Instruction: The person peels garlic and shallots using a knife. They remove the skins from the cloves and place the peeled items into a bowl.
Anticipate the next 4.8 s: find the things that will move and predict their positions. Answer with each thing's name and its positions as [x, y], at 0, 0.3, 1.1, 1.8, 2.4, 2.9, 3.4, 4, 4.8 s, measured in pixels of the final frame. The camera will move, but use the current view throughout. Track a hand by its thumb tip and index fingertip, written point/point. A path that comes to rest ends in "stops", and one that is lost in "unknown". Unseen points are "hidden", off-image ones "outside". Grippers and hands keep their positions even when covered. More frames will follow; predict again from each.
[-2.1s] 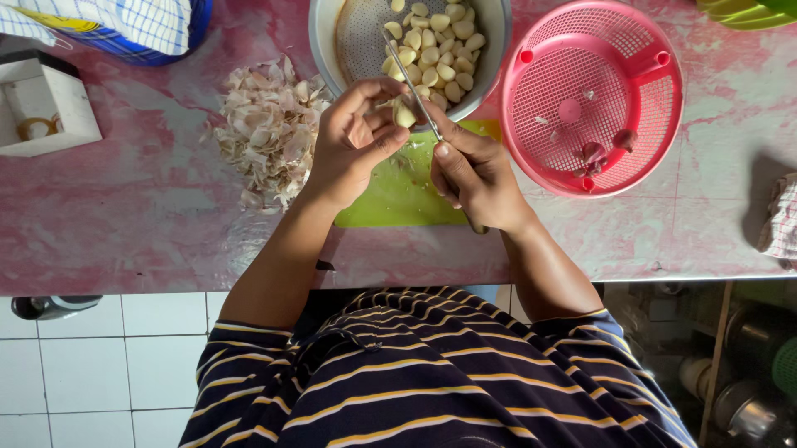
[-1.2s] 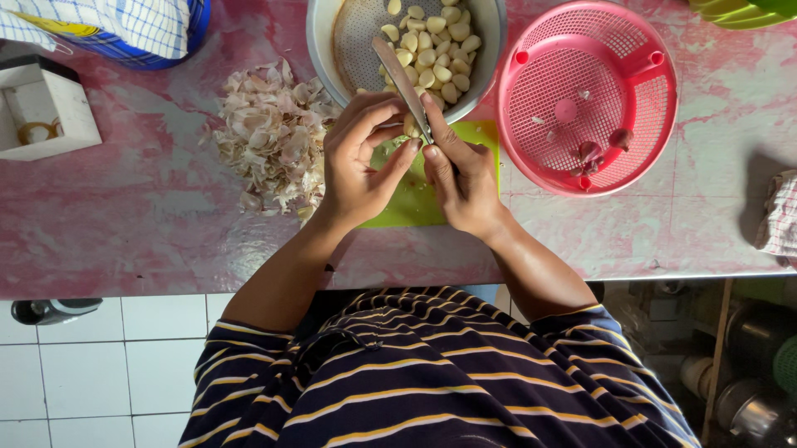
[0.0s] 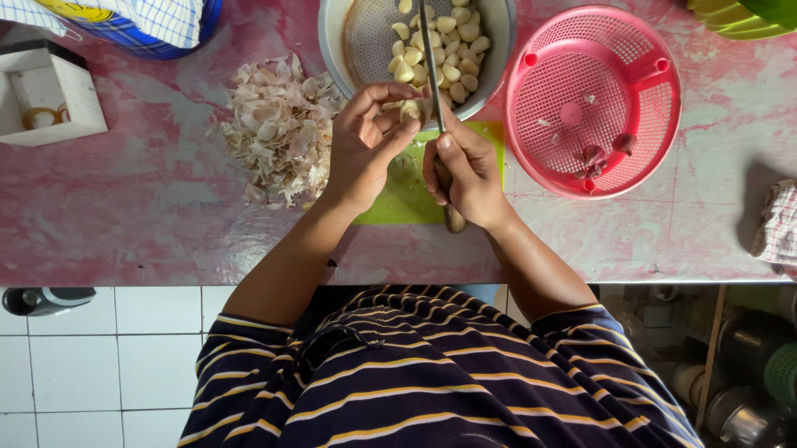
kitchen knife with wooden handle: [441, 124] [429, 135] [442, 127] [425, 136] [439, 131] [435, 142] [433, 140] [447, 131] [373, 169]
garlic clove: [412, 112] [411, 119] [411, 112] [417, 113] [414, 112] [427, 120] [425, 119] [424, 119] hidden
left hand: [416, 125]/[411, 93] [419, 135]/[403, 99] [402, 116]/[408, 93] [414, 134]/[401, 104] [417, 130]/[407, 96] [424, 142]/[415, 106] [422, 142]/[414, 105] [421, 131]/[419, 98] [359, 169]/[358, 146]
right hand: [438, 126]/[424, 76] [430, 150]/[437, 84] [437, 129]/[420, 82] [427, 150]/[433, 92] [441, 147]/[450, 85] [438, 159]/[442, 94] [435, 157]/[437, 98] [447, 145]/[446, 98] [376, 155]/[360, 183]

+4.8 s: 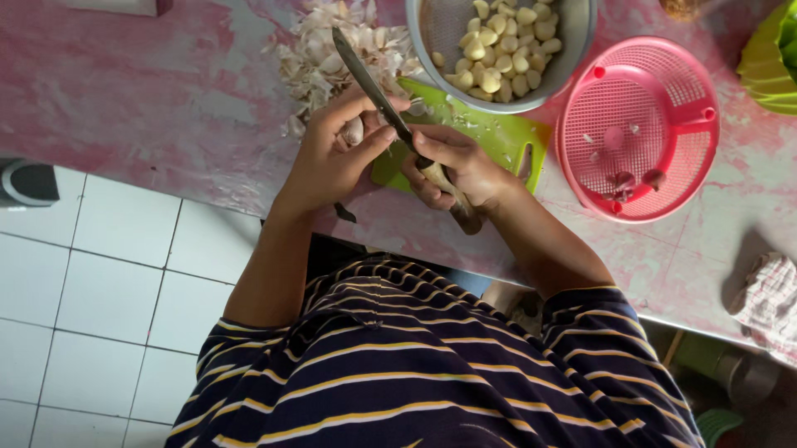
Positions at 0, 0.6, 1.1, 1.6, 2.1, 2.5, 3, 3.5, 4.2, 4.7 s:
kitchen knife with wooden handle: [406, 137] [450, 168] [517, 209] [460, 180] [468, 202] [439, 178] [424, 150] [399, 139] [407, 130] [382, 149]
garlic clove: [352, 131] hidden hidden hidden hidden hidden [351, 113] [328, 104] [353, 104] [353, 132]
left hand: [393, 133]/[399, 110] [344, 175]/[320, 123] [357, 152]/[351, 132] [357, 138]/[357, 129] [331, 150]/[361, 120] [347, 149]/[359, 140] [369, 127]/[368, 98] [342, 113]/[327, 84] [365, 119]/[351, 86] [363, 141]/[348, 118]
right hand: [414, 123]/[389, 148] [448, 188]/[455, 126] [511, 224]/[525, 176] [457, 203]/[466, 157] [455, 200]/[468, 157] [430, 190]/[444, 142] [419, 166]/[422, 114] [401, 162]/[394, 118] [406, 142]/[401, 101] [382, 166]/[382, 118]

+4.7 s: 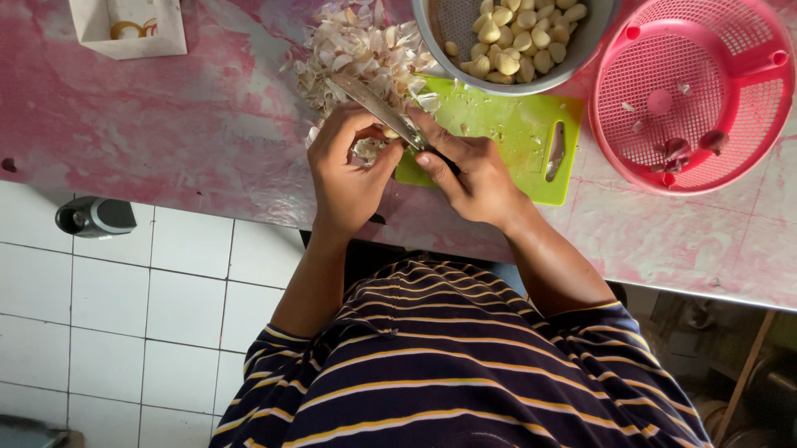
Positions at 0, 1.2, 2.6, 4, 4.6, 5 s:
kitchen knife with wooden handle: [420, 142] [410, 148] [408, 144] [404, 159] [401, 150] [424, 131]
garlic clove: [390, 131] [386, 136] [371, 120] [379, 131] [380, 144] [378, 136]
left hand: [400, 137]/[385, 117] [398, 146]/[383, 121] [379, 130]/[360, 115] [375, 148]/[374, 115] [374, 145]/[380, 117] [358, 141]/[377, 119]
right hand: [421, 159]/[417, 111] [414, 164]/[403, 118] [413, 151]/[400, 104] [408, 178]/[400, 119] [410, 169]/[403, 129] [434, 139]/[411, 105]

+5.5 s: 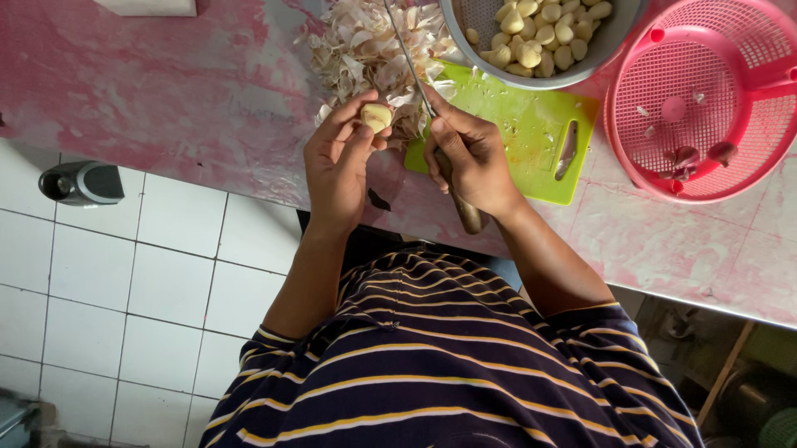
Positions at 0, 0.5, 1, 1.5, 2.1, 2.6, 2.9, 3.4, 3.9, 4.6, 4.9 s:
kitchen knife with wooden handle: [432, 115] [437, 107] [406, 139] [410, 138] [405, 126] [403, 119] [399, 96] [403, 98] [409, 99] [407, 109] [412, 106]
garlic clove: [375, 117] [346, 114] [360, 112] [356, 118] [336, 87] [361, 99] [358, 89] [361, 88] [367, 100] [356, 112] [360, 113]
left hand: [368, 128]/[370, 93] [337, 128]/[340, 96] [352, 117]/[359, 91] [341, 118]/[354, 102] [362, 93]/[353, 70] [370, 103]/[364, 78] [367, 105]/[354, 71] [365, 111]/[352, 76] [367, 117]/[361, 87] [362, 123]/[349, 91] [361, 125]/[352, 93]
right hand: [430, 115]/[412, 73] [430, 105]/[420, 57] [408, 147]/[418, 77] [411, 151]/[413, 85] [407, 147]/[407, 82] [391, 133]/[383, 82] [358, 82]/[358, 63] [365, 95]/[366, 58] [369, 98]/[373, 63] [357, 125]/[366, 63] [367, 110]/[375, 56]

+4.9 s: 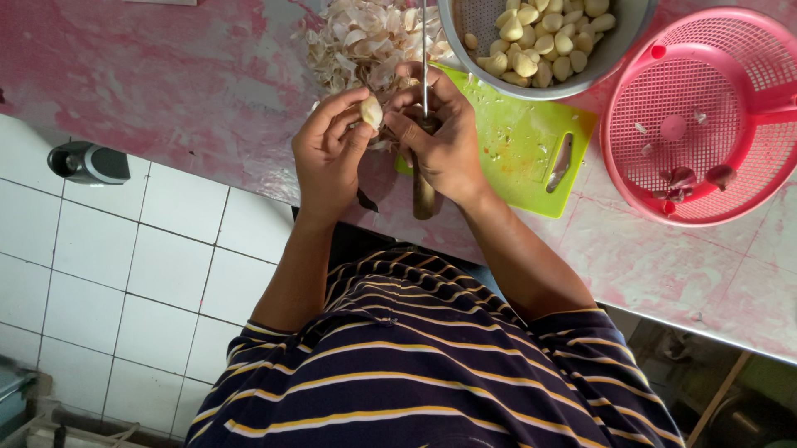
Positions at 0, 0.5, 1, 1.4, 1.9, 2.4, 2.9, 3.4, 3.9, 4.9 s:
kitchen knife with wooden handle: [425, 109] [423, 109] [432, 105] [435, 102] [422, 113] [395, 121] [386, 127] [379, 154] stops
garlic clove: [371, 112] [375, 108] [377, 109] [371, 105] [364, 109] [355, 109] [366, 112] [360, 120] [368, 129] [372, 134]
left hand: [371, 125]/[365, 92] [376, 126]/[369, 98] [379, 121]/[375, 94] [371, 121]/[363, 89] [346, 113]/[361, 86] [369, 131]/[351, 87] [362, 130]/[353, 77] [348, 136]/[354, 114] [360, 140]/[365, 105] [362, 147]/[365, 110]
right hand: [379, 110]/[391, 57] [376, 118]/[388, 52] [383, 104]/[403, 51] [395, 101]/[406, 59] [397, 111]/[399, 68] [406, 125]/[381, 86] [391, 139]/[381, 77] [386, 169]/[374, 99] [386, 173]/[374, 103] [387, 178]/[373, 110]

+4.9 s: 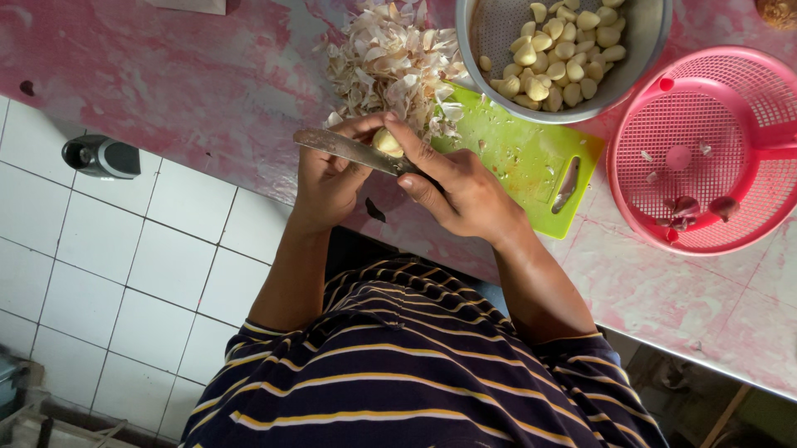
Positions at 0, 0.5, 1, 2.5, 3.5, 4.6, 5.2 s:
kitchen knife with wooden handle: [394, 167] [392, 166] [387, 160] [393, 155] [442, 147] [647, 228] [727, 315]
garlic clove: [389, 142] [386, 143] [383, 135] [387, 132] [374, 127] [653, 106] hidden
left hand: [378, 154]/[384, 118] [375, 154]/[381, 120] [377, 150]/[383, 122] [375, 144]/[383, 118] [359, 131]/[370, 104] [630, 108]/[682, 82] [728, 243]/[771, 243]
right hand: [401, 185]/[393, 120] [393, 185]/[389, 119] [393, 178]/[379, 124] [393, 174]/[408, 98] [424, 130]/[432, 79] [634, 231]/[650, 192] [718, 312]/[742, 279]

